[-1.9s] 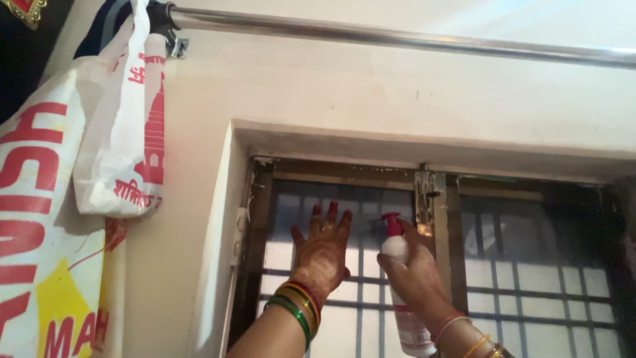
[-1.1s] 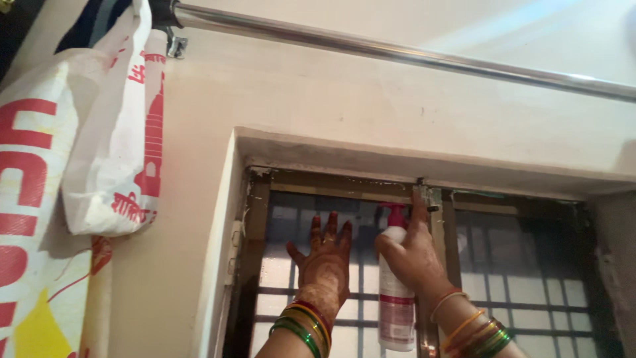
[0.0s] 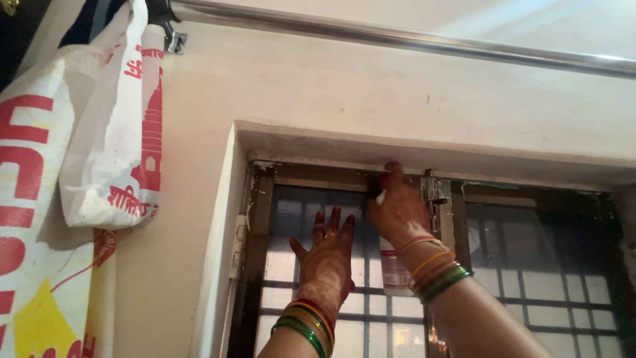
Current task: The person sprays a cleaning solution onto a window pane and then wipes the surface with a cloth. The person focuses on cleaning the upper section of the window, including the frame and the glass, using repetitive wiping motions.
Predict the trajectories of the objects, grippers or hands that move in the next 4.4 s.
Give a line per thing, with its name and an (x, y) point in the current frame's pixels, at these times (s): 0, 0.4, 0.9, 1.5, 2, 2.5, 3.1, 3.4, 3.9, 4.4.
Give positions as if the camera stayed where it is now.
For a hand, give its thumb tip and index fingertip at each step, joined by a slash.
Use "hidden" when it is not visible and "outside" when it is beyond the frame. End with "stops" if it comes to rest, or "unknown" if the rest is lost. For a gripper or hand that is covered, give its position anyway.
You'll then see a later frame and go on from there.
white pump bottle with pink top: (395, 241) (371, 241) (357, 256) (392, 344) (398, 355) (402, 357) (324, 229) (290, 222) (289, 226) (311, 232)
left hand: (351, 290)/(351, 218) (318, 293)/(341, 229) (366, 313)/(346, 264) (364, 258)/(370, 256) (378, 265)/(395, 262) (397, 268)/(387, 264) (266, 258)/(268, 210) (264, 258)/(267, 222) (269, 263)/(265, 220) (262, 258)/(262, 219)
right hand: (371, 203)/(388, 166) (350, 197)/(371, 173) (353, 193)/(370, 176) (354, 294)/(378, 239) (381, 315)/(406, 243) (379, 311)/(412, 237) (303, 193)/(318, 157) (268, 187)/(284, 158) (267, 192)/(282, 166) (293, 195)/(309, 172)

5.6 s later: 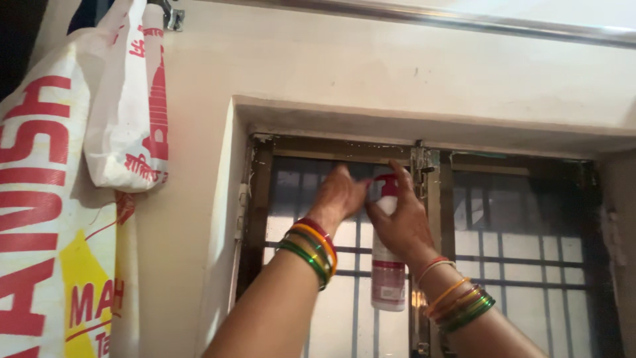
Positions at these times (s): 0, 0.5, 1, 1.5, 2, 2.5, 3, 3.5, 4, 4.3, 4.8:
white pump bottle with pink top: (389, 245) (419, 220) (404, 228) (352, 223) (307, 226) (356, 248) (448, 306) outside outside outside outside
left hand: (372, 179)/(345, 174) (317, 252)/(339, 200) (322, 251)/(337, 201) (298, 248)/(302, 196) (263, 234)/(264, 185) (298, 233)/(304, 194) (424, 272)/(420, 246) (479, 356)/(477, 341) outside outside outside
right hand: (370, 206)/(393, 160) (407, 192)/(428, 157) (389, 202)/(412, 159) (332, 195)/(353, 157) (285, 199)/(308, 152) (337, 214)/(353, 178) (426, 263)/(456, 223) (454, 334)/(480, 299) outside outside outside

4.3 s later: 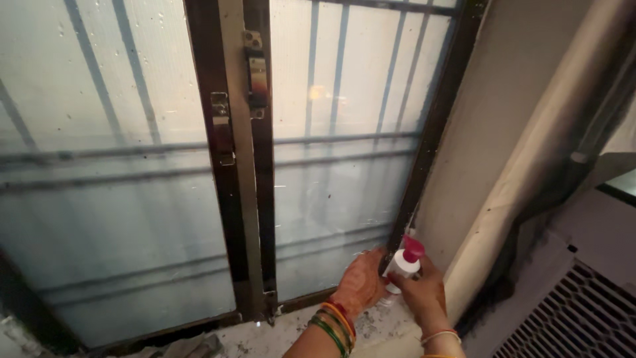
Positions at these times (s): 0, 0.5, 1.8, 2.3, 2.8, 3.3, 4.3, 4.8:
white pump bottle with pink top: (402, 266) (428, 314) (401, 321) (401, 321) (401, 321) (401, 321) (401, 321) hidden
grey cleaning cloth: (179, 350) (179, 350) (179, 350) (179, 350) (179, 350) outside (179, 310) (22, 198)
left hand: (389, 284)/(387, 257) (419, 320)/(411, 297) (391, 247)/(359, 198) (247, 256)/(200, 205) (140, 306)/(101, 264) (156, 348)/(153, 341) (170, 253)/(159, 238) outside
right hand: (391, 275)/(406, 249) (418, 319)/(433, 306) (402, 248)/(432, 210) (254, 255)/(282, 205) (144, 303)/(156, 261) outside/(175, 345) (156, 280)/(157, 249) outside

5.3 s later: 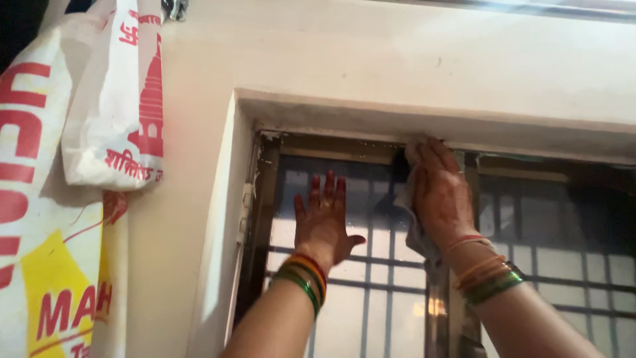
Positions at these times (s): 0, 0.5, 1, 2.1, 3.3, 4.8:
grey cleaning cloth: (417, 199) (365, 174) (418, 179) (410, 194) (408, 253) (389, 227)
left hand: (367, 232)/(342, 175) (370, 240)/(341, 180) (369, 238)/(340, 181) (368, 235)/(340, 181) (356, 270)/(338, 191) (361, 268)/(342, 196)
right hand: (419, 164)/(417, 143) (346, 182)/(355, 144) (402, 179)/(416, 146) (389, 193)/(409, 162) (387, 261)/(398, 223) (365, 240)/(371, 204)

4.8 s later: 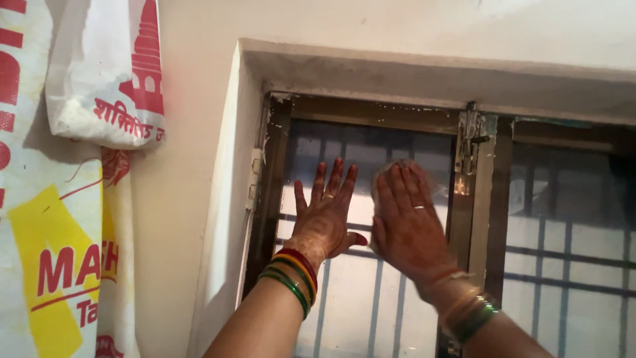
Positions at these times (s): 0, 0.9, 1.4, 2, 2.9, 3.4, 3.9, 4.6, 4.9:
grey cleaning cloth: (399, 199) (410, 229) (385, 203) (402, 250) (400, 161) (337, 137) (383, 158) (383, 159) (389, 169)
left hand: (370, 245)/(352, 166) (366, 245)/(350, 168) (363, 244)/(348, 168) (392, 183)/(378, 173) (434, 158)/(442, 116) (366, 130)/(348, 99) (404, 171)/(414, 128) (414, 168)/(408, 127) (408, 189)/(409, 143)
right hand: (375, 215)/(384, 175) (382, 229)/(388, 182) (361, 187)/(367, 148) (414, 174)/(403, 161) (427, 197)/(443, 155) (432, 195)/(444, 162) (437, 198)/(446, 164) (443, 201)/(448, 167) (447, 203)/(449, 170)

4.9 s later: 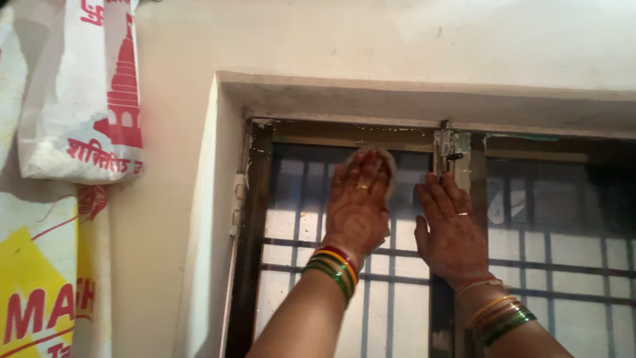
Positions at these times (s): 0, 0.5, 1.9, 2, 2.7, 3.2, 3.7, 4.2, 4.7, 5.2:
grey cleaning cloth: (364, 189) (334, 187) (344, 236) (315, 229) (390, 234) (321, 209) (381, 252) (338, 230) (361, 254) (361, 214)
left hand: (383, 207)/(381, 163) (368, 201)/(346, 163) (337, 244)/(370, 210) (304, 241)/(330, 210) (387, 249)/(421, 219) (330, 220)/(330, 180) (367, 268)/(409, 244) (353, 246)/(348, 211) (351, 263)/(388, 222) (364, 228)/(377, 190)
right hand: (421, 220)/(420, 187) (420, 219)/(420, 188) (424, 228)/(428, 196) (424, 230)/(429, 195) (422, 232)/(426, 198) (434, 235)/(435, 207) (434, 233)/(431, 210) (435, 237)/(442, 203) stops

